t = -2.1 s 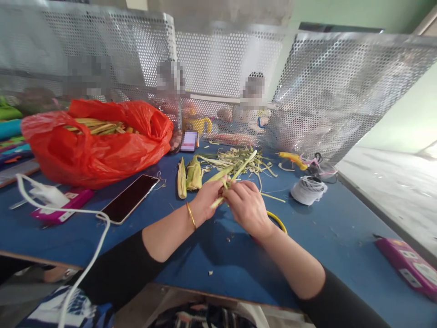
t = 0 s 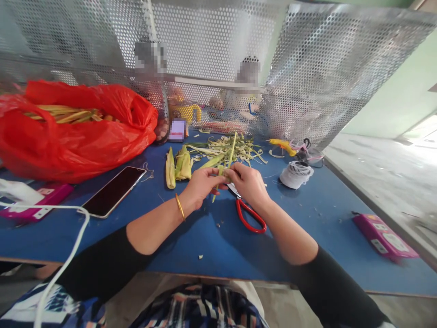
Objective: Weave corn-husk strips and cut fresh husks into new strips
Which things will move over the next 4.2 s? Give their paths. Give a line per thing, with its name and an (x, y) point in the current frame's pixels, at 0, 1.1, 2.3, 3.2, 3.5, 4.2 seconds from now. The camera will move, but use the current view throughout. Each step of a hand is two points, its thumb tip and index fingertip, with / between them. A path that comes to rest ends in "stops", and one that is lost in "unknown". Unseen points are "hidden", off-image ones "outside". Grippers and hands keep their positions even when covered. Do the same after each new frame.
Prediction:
woven corn-husk strips: (223, 172) (222, 172) (227, 179) (237, 196) (235, 196) (231, 181)
left hand: (232, 178)/(226, 176) (226, 175)/(222, 175) (228, 186)/(229, 188) (238, 203)/(231, 210) (240, 200)/(229, 209) (237, 184)/(231, 192)
right hand: (228, 171)/(231, 179) (248, 149)/(243, 156) (225, 173)/(229, 180) (234, 156)/(239, 168) (236, 156)/(240, 164) (229, 160)/(233, 172)

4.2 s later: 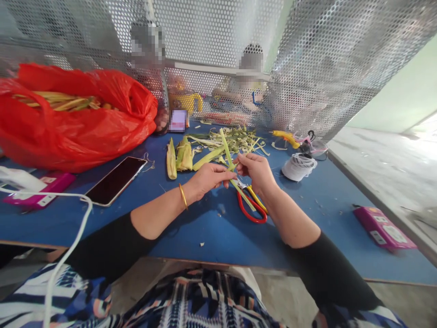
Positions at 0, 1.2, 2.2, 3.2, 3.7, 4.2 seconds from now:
woven corn-husk strips: (232, 172) (214, 157) (220, 159) (226, 175) (231, 180) (221, 156)
left hand: (239, 175)/(233, 183) (219, 153)/(223, 155) (228, 160)/(224, 163) (234, 176)/(230, 183) (240, 190)/(236, 197) (226, 159)/(228, 157)
right hand: (231, 150)/(235, 163) (215, 175)/(217, 188) (223, 169)/(229, 181) (234, 155)/(242, 170) (222, 164)/(230, 169) (228, 160)/(230, 171)

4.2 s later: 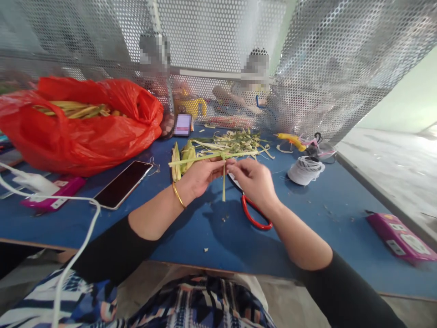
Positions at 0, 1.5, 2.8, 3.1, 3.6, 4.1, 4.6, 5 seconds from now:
woven corn-husk strips: (225, 160) (226, 168) (226, 167) (226, 166) (228, 170) (231, 175) (232, 187) (237, 189)
left hand: (231, 163)/(232, 161) (230, 167)/(224, 173) (234, 168)/(226, 172) (231, 170)/(225, 176) (237, 173)/(228, 180) (236, 174)/(233, 185) (243, 185)/(239, 197) (249, 195)/(244, 206)
right hand: (232, 164)/(235, 175) (230, 175)/(236, 186) (228, 172)/(234, 181) (231, 174)/(237, 185) (228, 163)/(231, 172) (244, 152)/(242, 160) (236, 158)/(239, 154) (225, 167)/(231, 177)

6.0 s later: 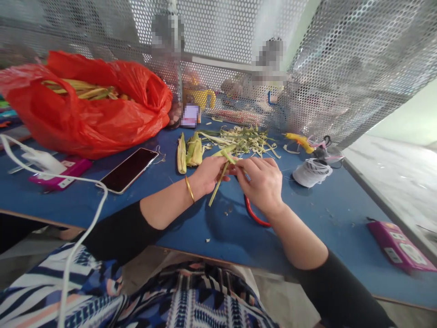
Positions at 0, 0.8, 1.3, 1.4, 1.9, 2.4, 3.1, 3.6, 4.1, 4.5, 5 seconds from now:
woven corn-husk strips: (227, 159) (231, 160) (233, 163) (232, 163) (230, 160) (229, 161) (239, 162) (234, 160) stops
left hand: (232, 158)/(233, 161) (239, 160)/(232, 164) (243, 168)/(241, 170) (241, 167)/(239, 168) (238, 165)/(234, 164) (233, 164)/(231, 162) (241, 169)/(240, 170) (235, 159)/(234, 159) (239, 159)/(238, 160) (234, 160)/(232, 161) (236, 163)/(231, 162)
right hand: (238, 164)/(235, 168) (224, 176)/(220, 181) (237, 163)/(242, 171) (236, 163)/(240, 171) (236, 165)/(230, 167) (237, 167)/(229, 170) (241, 164)/(245, 170) (238, 165)/(240, 173) (244, 154)/(243, 163) (255, 151)/(252, 154) (241, 168)/(244, 177)

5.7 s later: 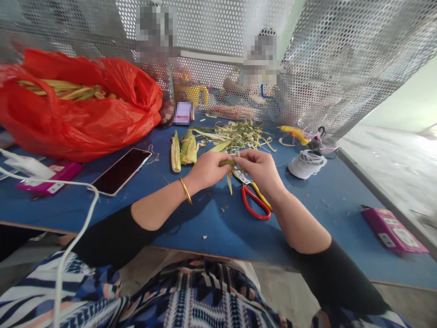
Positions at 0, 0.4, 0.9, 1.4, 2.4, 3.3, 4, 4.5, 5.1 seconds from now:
woven corn-husk strips: (230, 163) (243, 174) (241, 171) (229, 159) (223, 157) (222, 157) (231, 165) (234, 168) (241, 175)
left hand: (231, 169)/(234, 173) (244, 181)/(245, 182) (247, 176)/(238, 183) (234, 164)/(230, 167) (229, 155)/(226, 158) (232, 149)/(227, 156) (237, 156)/(233, 167) (241, 172)/(236, 175) (242, 176)/(239, 183)
right hand: (233, 158)/(236, 164) (250, 140)/(254, 151) (250, 142)/(251, 150) (239, 161)/(240, 167) (219, 174)/(219, 183) (230, 161)/(234, 171) (234, 152)/(239, 162) (241, 151)/(244, 163) (245, 146)/(251, 134)

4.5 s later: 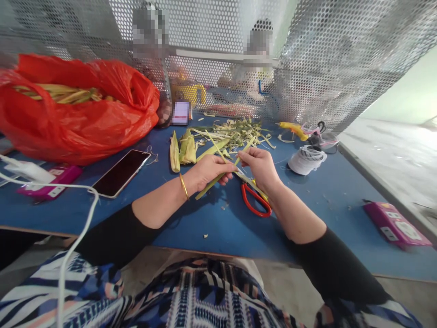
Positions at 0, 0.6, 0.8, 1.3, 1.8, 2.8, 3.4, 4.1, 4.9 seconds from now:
woven corn-husk strips: (233, 167) (240, 173) (236, 177) (241, 177) (235, 163) (239, 143) (237, 147) (235, 149) (242, 158)
left hand: (240, 170)/(235, 173) (241, 174)/(239, 181) (240, 175)/(234, 184) (244, 178)/(239, 186) (242, 162)/(235, 171) (252, 144)/(245, 150) (246, 148)/(240, 151) (241, 143)/(236, 153) (245, 159)/(237, 166)
right hand: (239, 149)/(243, 161) (243, 144)/(249, 132) (232, 154)/(233, 159) (237, 151)/(238, 160) (234, 146)/(235, 159) (237, 154)/(236, 168) (242, 151)/(238, 160) (246, 143)/(242, 154) (251, 140)/(248, 153)

